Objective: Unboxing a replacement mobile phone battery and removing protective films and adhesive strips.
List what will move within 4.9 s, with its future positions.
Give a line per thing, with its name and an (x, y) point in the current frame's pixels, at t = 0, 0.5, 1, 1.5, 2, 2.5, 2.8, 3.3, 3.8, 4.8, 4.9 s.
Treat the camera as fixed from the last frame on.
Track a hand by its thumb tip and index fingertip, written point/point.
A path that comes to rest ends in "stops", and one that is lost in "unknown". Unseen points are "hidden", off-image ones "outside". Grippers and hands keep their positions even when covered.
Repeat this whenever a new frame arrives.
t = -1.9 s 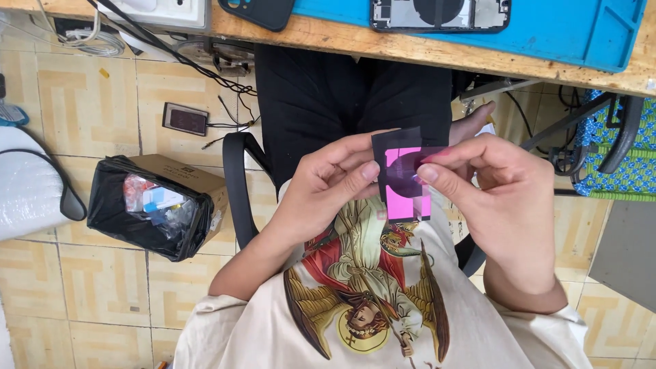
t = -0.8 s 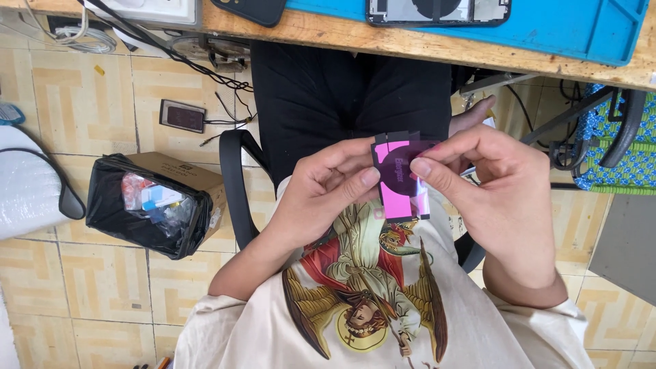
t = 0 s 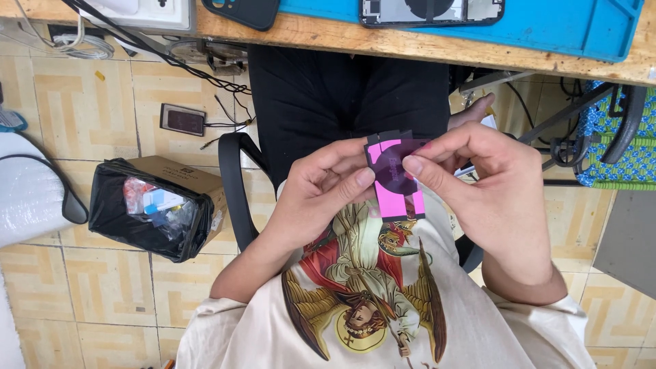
black Energizer phone battery: (393, 175) (392, 173) (394, 174) (393, 172) (392, 169) (390, 166) (386, 162) (393, 152) (391, 178) (396, 181) (406, 190)
pink adhesive strip backing film: (398, 177) (399, 175) (400, 175) (398, 173) (396, 170) (393, 167) (388, 164) (394, 155) (391, 180) (398, 181) (399, 181)
left hand: (368, 179)/(376, 145) (369, 177)/(379, 144) (370, 178)/(381, 147) (370, 178)/(380, 145) (369, 177)/(379, 144) (366, 176)/(376, 144) (364, 171)/(373, 140) (393, 184)/(375, 125) (384, 166)/(374, 149) (397, 187)/(391, 173) (393, 193)/(389, 185)
right hand: (406, 162)/(418, 155) (407, 159)/(419, 152) (408, 159)/(422, 154) (406, 157)/(419, 156) (404, 154)/(417, 157) (400, 155)/(416, 154) (398, 151)/(426, 138) (408, 152)/(421, 138) (394, 178)/(403, 169) (401, 188)/(407, 181) (407, 190)/(411, 189)

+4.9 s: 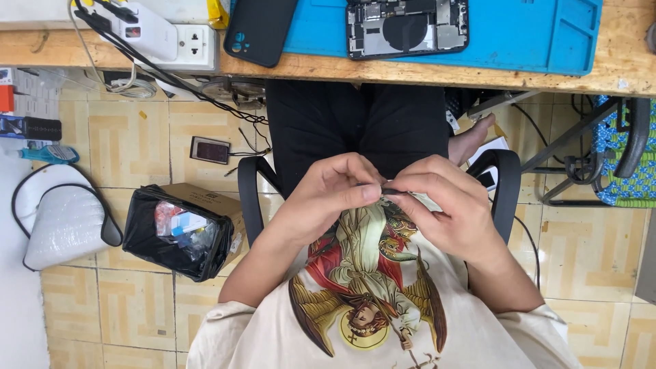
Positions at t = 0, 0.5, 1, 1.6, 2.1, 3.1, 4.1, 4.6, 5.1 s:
black Energizer phone battery: (388, 190) (407, 202) (387, 189) (391, 180) (395, 179) (404, 159) (375, 175) (384, 175) (388, 181)
pink adhesive strip backing film: (382, 183) (384, 185) (386, 188) (391, 181) (395, 180) (404, 161) (375, 175) (384, 176) (388, 182)
left hand: (378, 193)/(375, 187) (397, 228)/(392, 201) (395, 201)/(386, 168) (382, 150)/(389, 152) (377, 159)/(384, 146) (393, 165)/(353, 104) (394, 174)/(344, 95) (379, 198)/(328, 99) (378, 182)/(350, 178)
right hand: (390, 190)/(391, 188) (401, 198)/(401, 197) (399, 192)/(400, 189) (396, 177)/(398, 170) (399, 174)/(403, 168) (410, 163)/(443, 146) (383, 188)/(396, 184) (386, 186)/(397, 180) (390, 194)/(404, 187)

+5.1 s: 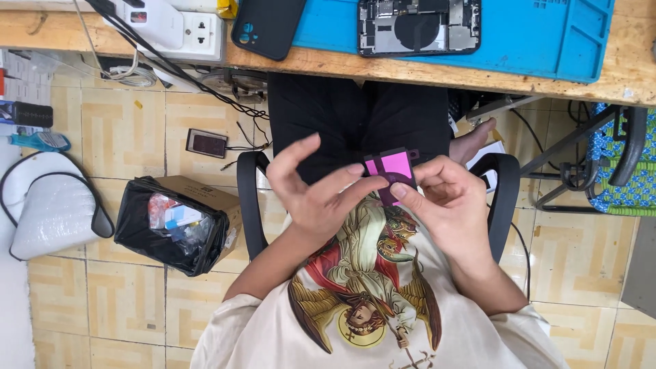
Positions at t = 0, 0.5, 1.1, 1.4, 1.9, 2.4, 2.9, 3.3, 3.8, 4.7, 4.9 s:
black Energizer phone battery: (392, 176) (393, 179) (399, 186) (402, 192) (405, 206) (402, 192) (403, 188) (404, 184) (404, 176) (405, 188) (412, 182)
pink adhesive strip backing film: (392, 177) (393, 179) (396, 185) (399, 190) (400, 206) (391, 186) (401, 188) (402, 184) (403, 175) (404, 187) (411, 182)
left hand: (382, 176)/(355, 171) (375, 168)/(374, 164) (391, 185)/(389, 177) (386, 185)/(389, 188) (390, 212)/(390, 202) (415, 200)/(401, 179) (393, 165)/(394, 174) (404, 167)/(400, 164) (396, 163)/(393, 146) (398, 161)/(395, 166) (390, 165)/(399, 160)
right hand: (393, 189)/(408, 183) (396, 190)/(405, 178) (396, 197)/(402, 189) (396, 196)/(399, 192) (404, 211)/(406, 208) (405, 202)/(407, 194) (405, 193)/(405, 184) (407, 191)/(409, 179) (405, 184)/(407, 171) (405, 194)/(407, 184) (414, 189)/(415, 178)

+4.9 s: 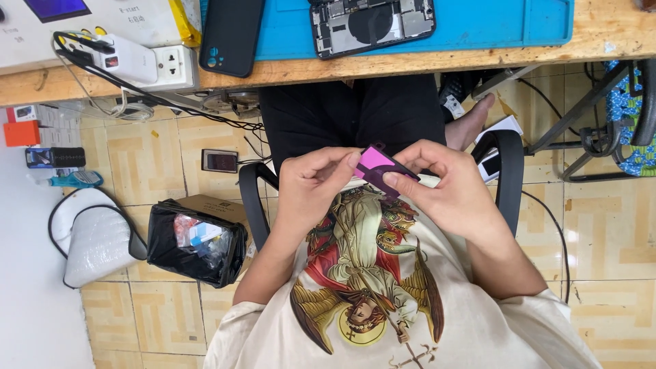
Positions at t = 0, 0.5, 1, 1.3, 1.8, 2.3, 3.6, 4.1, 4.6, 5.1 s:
black Energizer phone battery: (383, 171) (383, 164) (380, 179) (383, 179) (370, 136) (386, 160) (396, 193) (397, 185) (391, 185) (380, 187)
pink adhesive strip backing film: (382, 171) (382, 164) (379, 179) (382, 180) (368, 137) (386, 162) (395, 194) (396, 188) (391, 187) (379, 188)
left hand: (358, 158)/(365, 152) (377, 172)/(364, 142) (380, 167)/(370, 165) (374, 169)/(372, 168) (357, 150)/(365, 152) (390, 170)/(394, 170) (384, 163)/(391, 160) (385, 167)/(386, 168) (381, 155)/(383, 151) (391, 139)/(380, 148)
right hand: (388, 178)/(387, 167) (386, 171)/(388, 159) (383, 186)/(384, 176) (388, 185)/(385, 169) (397, 177)/(387, 105) (404, 173)/(376, 135) (413, 195)/(366, 183) (421, 196)/(373, 176) (408, 198)/(373, 183) (389, 203)/(367, 174)

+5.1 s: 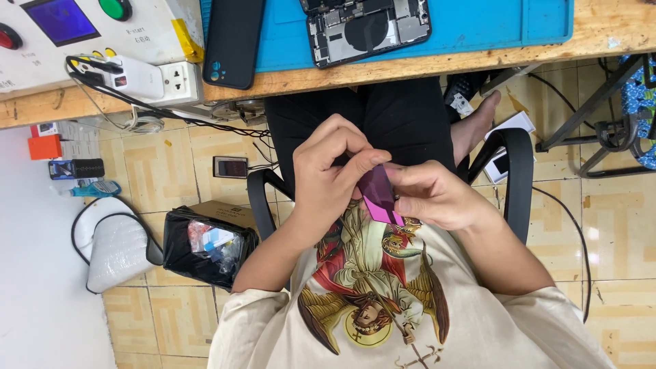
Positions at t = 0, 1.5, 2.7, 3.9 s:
black Energizer phone battery: (379, 194) (397, 175) (368, 164) (369, 168)
pink adhesive strip backing film: (378, 195) (391, 178) (368, 166) (369, 172)
left hand: (388, 147)/(378, 156) (393, 165)/(386, 164) (376, 153)/(369, 141) (369, 165)/(372, 144)
right hand: (390, 209)/(367, 181) (405, 199)/(401, 142) (382, 153)/(386, 152) (378, 152)/(377, 157)

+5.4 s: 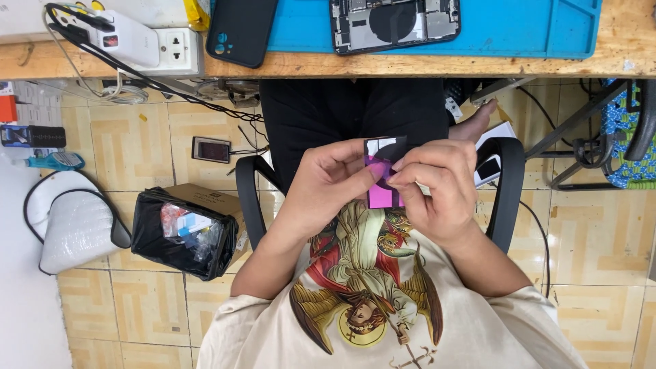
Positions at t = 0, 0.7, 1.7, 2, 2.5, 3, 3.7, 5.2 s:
black Energizer phone battery: (385, 172) (391, 169) (396, 157) (429, 151) (429, 159) (424, 161) (434, 153) (447, 150)
pink adhesive strip backing film: (382, 182) (386, 183) (387, 189) (357, 212) (364, 203) (400, 194) (411, 192) (409, 193)
left hand: (383, 171)/(390, 144) (388, 187)/(394, 132) (371, 179)/(375, 145) (342, 212)/(358, 202) (355, 212)/(372, 204) (401, 203)/(410, 196) (409, 202)/(414, 199) (403, 208)/(409, 203)
right hand: (393, 173)/(395, 176) (395, 179)/(396, 184) (419, 160)/(420, 147) (436, 160)/(448, 159) (436, 168)/(449, 166) (440, 164)/(449, 159) (453, 157)/(460, 151) (467, 150)/(477, 154)

